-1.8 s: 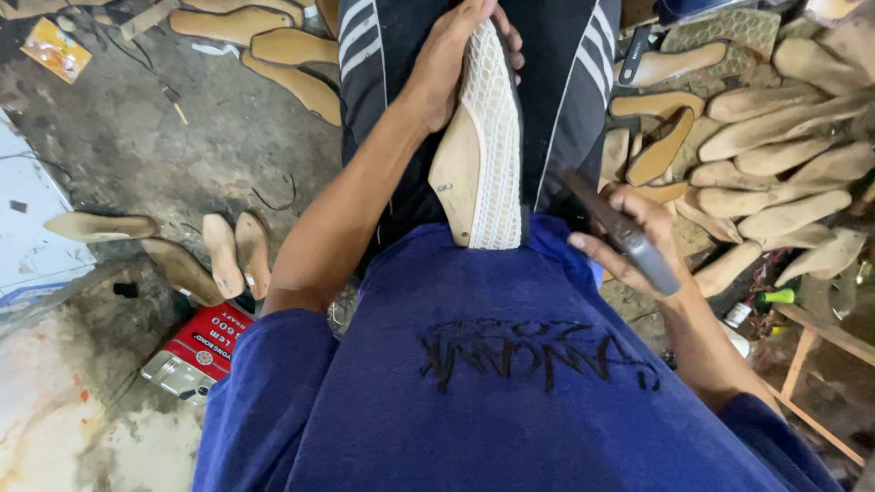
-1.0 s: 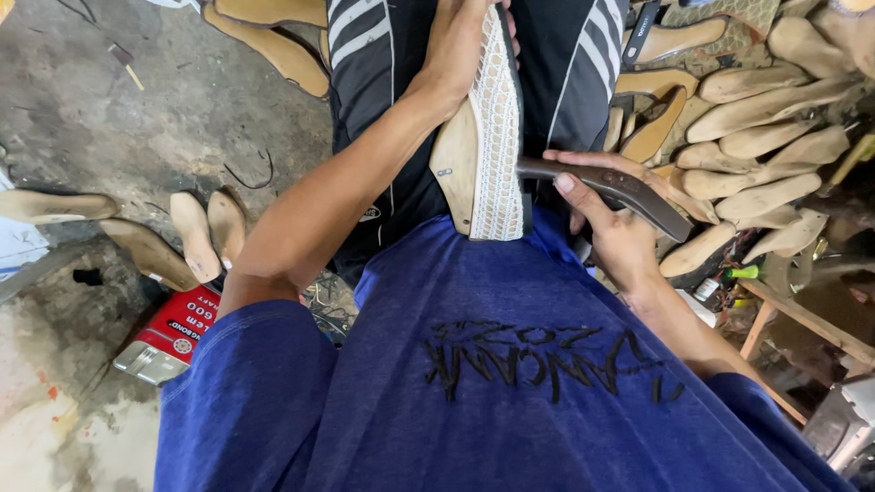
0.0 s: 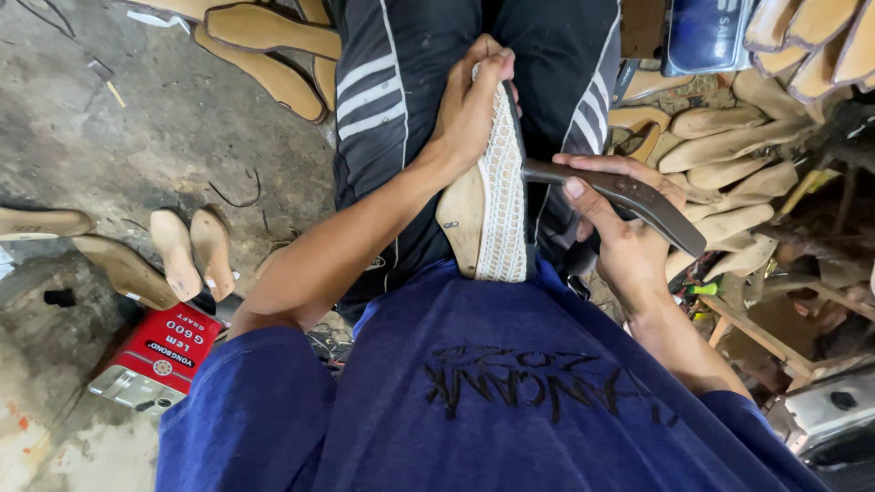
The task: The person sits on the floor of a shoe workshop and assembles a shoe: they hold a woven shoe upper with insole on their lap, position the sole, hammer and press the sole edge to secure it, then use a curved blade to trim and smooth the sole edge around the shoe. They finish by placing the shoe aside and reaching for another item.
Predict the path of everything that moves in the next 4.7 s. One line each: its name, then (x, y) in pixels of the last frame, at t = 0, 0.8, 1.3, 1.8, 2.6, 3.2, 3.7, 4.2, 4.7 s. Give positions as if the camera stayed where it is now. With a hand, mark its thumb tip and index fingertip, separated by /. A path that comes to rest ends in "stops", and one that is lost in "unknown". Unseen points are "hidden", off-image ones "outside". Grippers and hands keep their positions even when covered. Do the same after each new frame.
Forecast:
white woven shoe on wooden last: (492, 184) (492, 182) (495, 194) (515, 243) (525, 238) (552, 145) hidden hidden hidden
cobbler's hammer with curved head and black handle: (618, 198) (627, 120) (670, 133) (635, 194) (578, 241) stops
left hand: (503, 53)/(504, 77) (496, 52)/(498, 83) (475, 32)/(508, 75) (449, 35)/(483, 78) (463, 52)/(472, 11) (461, 117)/(411, 36) outside unknown
right hand: (569, 183)/(572, 165) (558, 132)/(556, 111) (548, 108)/(547, 84) (572, 144)/(568, 113) (456, 231)/(528, 107) (550, 92)/outside (528, 138)/(529, 121) (526, 135)/(525, 120) (529, 127)/(526, 113)

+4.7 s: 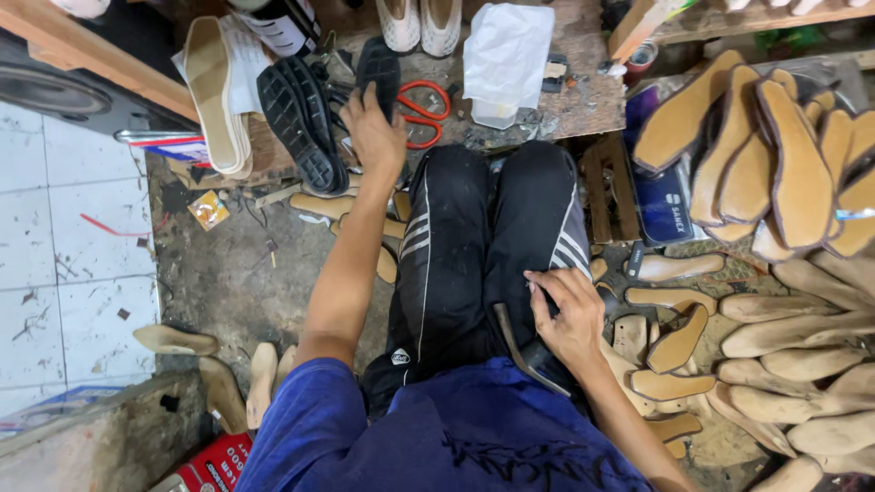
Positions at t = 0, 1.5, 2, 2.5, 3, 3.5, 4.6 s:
cobbler's hammer with curved head and black handle: (539, 355) (605, 139) (577, 115) (578, 127) stops
black rubber sole: (377, 93) (362, 133) stops
left hand: (402, 114)/(369, 73) (465, 245)/(448, 202) (464, 243)/(447, 201) (471, 240)/(449, 193) (471, 240)/(448, 194) (475, 239)/(451, 194) (373, 207)/(383, 196)
right hand: (534, 285)/(530, 274) (593, 159)/(626, 145) (569, 135)/(603, 109) (516, 220)/(543, 166) (521, 220)/(545, 165) (527, 217)/(551, 164) (420, 340)/(398, 297)

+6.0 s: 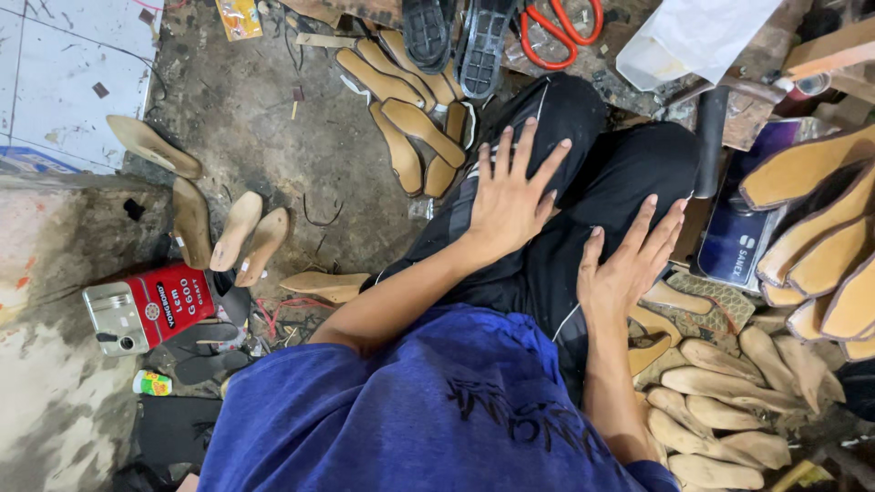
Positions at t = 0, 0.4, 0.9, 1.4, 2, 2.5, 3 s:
left hand: (552, 192)/(563, 137) (549, 195)/(563, 141) (548, 195)/(564, 141) (545, 194)/(560, 140) (539, 193)/(552, 141) (533, 201)/(553, 142) (525, 199)/(544, 141)
right hand: (598, 231)/(654, 198) (600, 231)/(655, 199) (598, 230)/(655, 198) (595, 232)/(650, 200) (590, 234)/(648, 203) (596, 241)/(648, 210) outside

